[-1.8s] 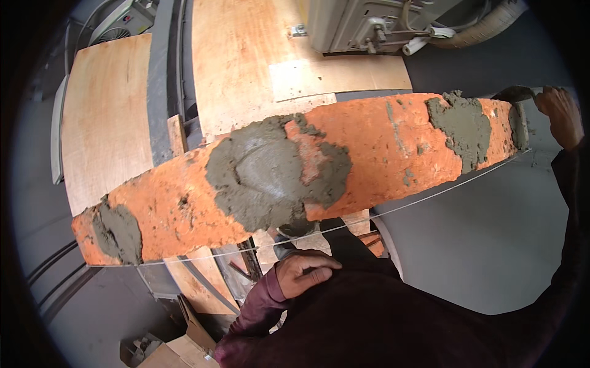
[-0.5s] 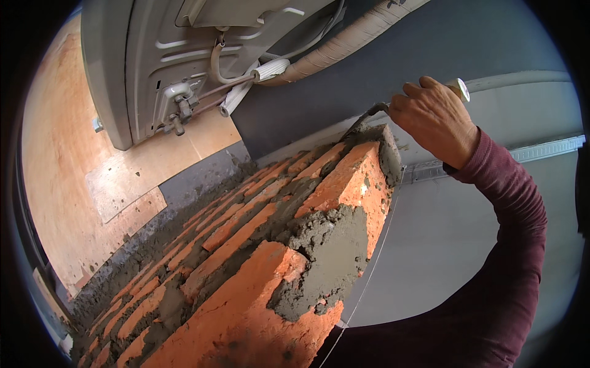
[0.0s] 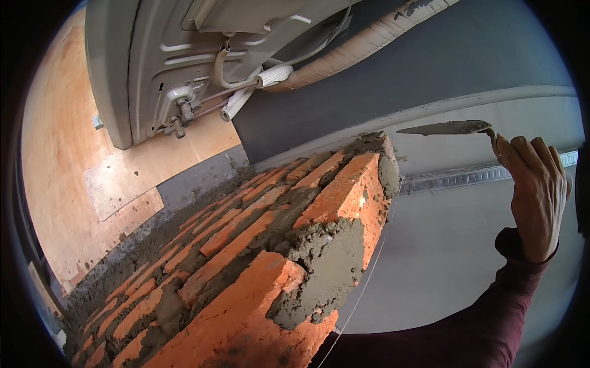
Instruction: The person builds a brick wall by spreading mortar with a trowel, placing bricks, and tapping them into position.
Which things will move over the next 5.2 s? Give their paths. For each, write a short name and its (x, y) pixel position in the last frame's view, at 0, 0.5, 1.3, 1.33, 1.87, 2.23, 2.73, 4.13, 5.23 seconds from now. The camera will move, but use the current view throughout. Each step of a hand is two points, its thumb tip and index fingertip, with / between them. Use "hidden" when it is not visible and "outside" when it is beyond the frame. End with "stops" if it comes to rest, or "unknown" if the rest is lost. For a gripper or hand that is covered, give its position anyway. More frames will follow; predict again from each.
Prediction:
mason's trowel: (475, 128) (439, 123) (366, 318) (341, 322) (202, 308) (190, 318) (206, 345) (211, 343) (212, 342)
teal plastic water bucket: hidden hidden (140, 323) (140, 323) (140, 323) (140, 323) (131, 313) (158, 341) (165, 336)
right hand: (508, 158)/(504, 141) (463, 142)/(465, 145) (379, 343)/(381, 332) (358, 346)/(359, 334) (206, 316)/(208, 310) (201, 331)/(199, 324) (213, 361)/(213, 359) (212, 356)/(214, 355) (212, 355)/(213, 354)

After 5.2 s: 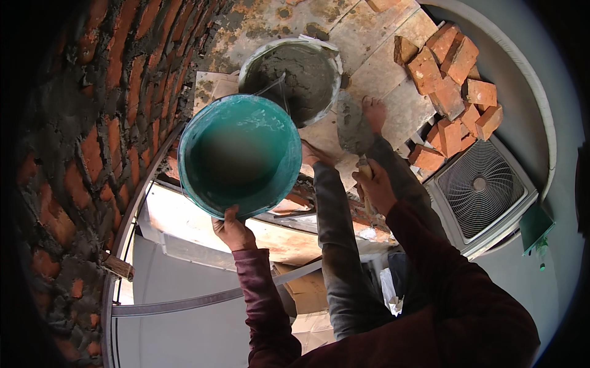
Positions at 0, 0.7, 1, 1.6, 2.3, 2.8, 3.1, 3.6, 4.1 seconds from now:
mason's trowel: (357, 143) (320, 78) (305, 99) (320, 78) (321, 71) (332, 74) (333, 85) (313, 107) (307, 85)
teal plastic water bucket: (240, 156) (218, 144) (207, 132) (212, 136) stops
left hand: (235, 210)/(226, 203) (227, 188)/(220, 181) (227, 162)/(225, 161) (341, 189)/(332, 178) (324, 170)/(325, 159) (318, 149)/(317, 140) (298, 118)/(303, 122) (295, 121)/(301, 122) (294, 120)/(296, 118)
right hand: (355, 175)/(358, 172) (328, 95)/(329, 85) (302, 116)/(304, 113) (334, 97)/(327, 87) (341, 88)/(340, 81) (346, 86)/(348, 78) (345, 102)/(347, 92) (319, 122)/(319, 115) (318, 74)/(304, 84)

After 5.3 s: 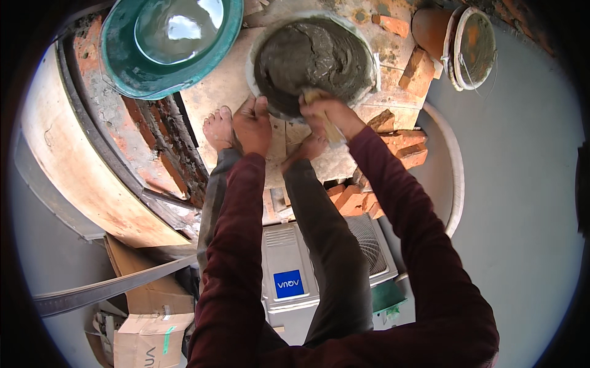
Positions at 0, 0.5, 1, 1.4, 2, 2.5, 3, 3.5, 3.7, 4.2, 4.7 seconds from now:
mason's trowel: (306, 93) (331, 113) (332, 94) (327, 95) (322, 88) (354, 93) (316, 97) (324, 100) (379, 204) hidden hidden
left hand: (262, 99)/(263, 97) (262, 163)/(257, 146) (306, 195)/(301, 172) (304, 194)/(301, 171) (313, 188)/(309, 170) (314, 194)/(312, 179) (297, 198)/(302, 183) (257, 200)/(265, 190) (232, 242)/(233, 229) (199, 239)/(192, 208) (97, 183)/(103, 175)
right hand: (307, 109)/(303, 104) (336, 126)/(327, 134) (339, 100)/(344, 112) (328, 94)/(339, 109) (326, 102)/(329, 95) (352, 105)/(356, 97) (314, 119)/(321, 108) (342, 152)/(339, 128) (379, 251)/(388, 222) unknown

